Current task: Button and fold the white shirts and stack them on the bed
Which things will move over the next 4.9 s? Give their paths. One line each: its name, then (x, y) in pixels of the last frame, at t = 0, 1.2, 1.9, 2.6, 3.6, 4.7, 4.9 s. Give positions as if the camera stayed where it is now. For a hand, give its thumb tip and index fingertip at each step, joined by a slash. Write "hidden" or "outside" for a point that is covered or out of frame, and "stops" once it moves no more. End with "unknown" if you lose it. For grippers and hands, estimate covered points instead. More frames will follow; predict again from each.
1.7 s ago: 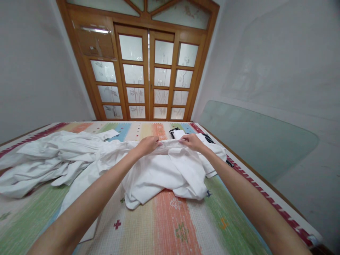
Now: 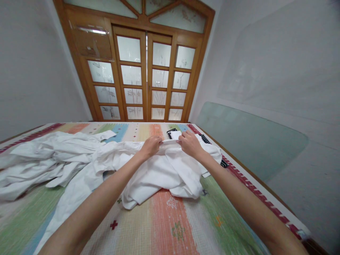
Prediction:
left hand: (161, 143)/(162, 146) (126, 145)/(127, 137) (122, 149)/(116, 151) (135, 146)/(136, 147) (137, 143)/(134, 145) (125, 145)/(115, 149) (123, 143)/(111, 146)
right hand: (177, 141)/(179, 142) (179, 140)/(174, 139) (180, 142)/(176, 142) (179, 141)/(176, 142) (162, 142)/(162, 142) (174, 140)/(180, 142) (172, 136)/(179, 136)

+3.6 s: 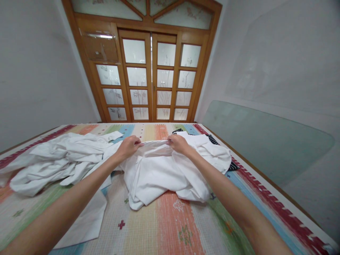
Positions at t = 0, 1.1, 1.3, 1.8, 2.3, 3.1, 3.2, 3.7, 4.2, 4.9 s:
white button-up shirt: (159, 172) (160, 171) (159, 170) (155, 162) (153, 167) stops
left hand: (143, 143)/(140, 146) (131, 145)/(122, 149) (129, 143)/(118, 146) (140, 127)/(142, 126) (147, 144)/(141, 139) (148, 146)/(147, 143) (147, 145)/(147, 143) (147, 143)/(145, 143) stops
right hand: (168, 142)/(167, 143) (180, 141)/(186, 142) (178, 136)/(185, 136) (161, 122)/(158, 123) (156, 143)/(157, 139) stops

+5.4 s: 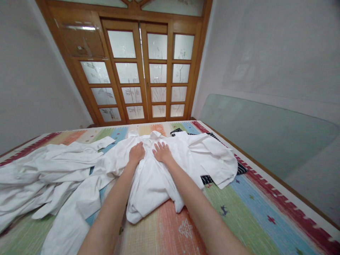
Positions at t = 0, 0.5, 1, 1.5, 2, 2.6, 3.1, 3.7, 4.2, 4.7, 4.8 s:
left hand: (142, 147)/(142, 144) (142, 147)/(142, 143) (144, 146)/(142, 141) (142, 145)/(140, 148) (139, 152)/(139, 152) (107, 188)/(113, 176) (65, 188)/(59, 202) (68, 170)/(68, 174) (70, 154)/(59, 155) (132, 212)/(131, 209) (136, 209)/(138, 199)
right hand: (153, 150)/(155, 144) (154, 148)/(156, 142) (155, 145)/(157, 140) (157, 150)/(158, 144) (161, 172)/(162, 160) (185, 205)/(175, 180) (186, 192)/(175, 181) (187, 193)/(174, 180) (186, 190)/(176, 182) (187, 176)/(189, 184) (188, 173)/(188, 182)

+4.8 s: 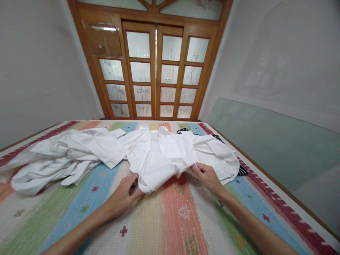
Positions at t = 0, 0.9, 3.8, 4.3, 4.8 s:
white button-up shirt: (157, 157) (163, 156) (155, 174) (154, 179) (155, 180)
left hand: (144, 189)/(145, 181) (153, 163)/(148, 148) unknown
right hand: (191, 165)/(190, 173) (196, 163)/(197, 175) (254, 168)/(250, 164) (194, 233)/(176, 227) (216, 242)/(191, 228)

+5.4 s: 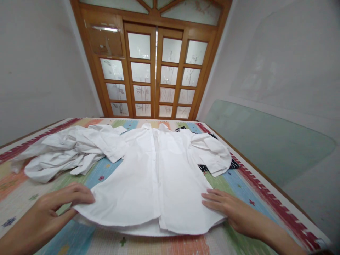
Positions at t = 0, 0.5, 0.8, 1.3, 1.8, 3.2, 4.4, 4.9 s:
right hand: (232, 213)/(202, 204) (199, 218)/(192, 206) (170, 203)/(161, 198) (157, 201)/(156, 199) (158, 199)/(155, 202) (159, 197)/(154, 198) (150, 238)/(154, 234) (148, 250)/(153, 246)

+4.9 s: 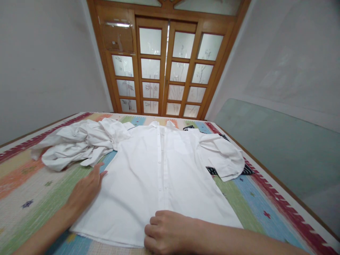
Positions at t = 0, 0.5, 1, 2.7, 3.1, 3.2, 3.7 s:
left hand: (105, 173)/(104, 167) (104, 179)/(106, 176) (117, 205)/(120, 182) unknown
right hand: (150, 248)/(155, 245) (158, 178)/(157, 178) (160, 144)/(159, 140) (163, 141)/(161, 142) stops

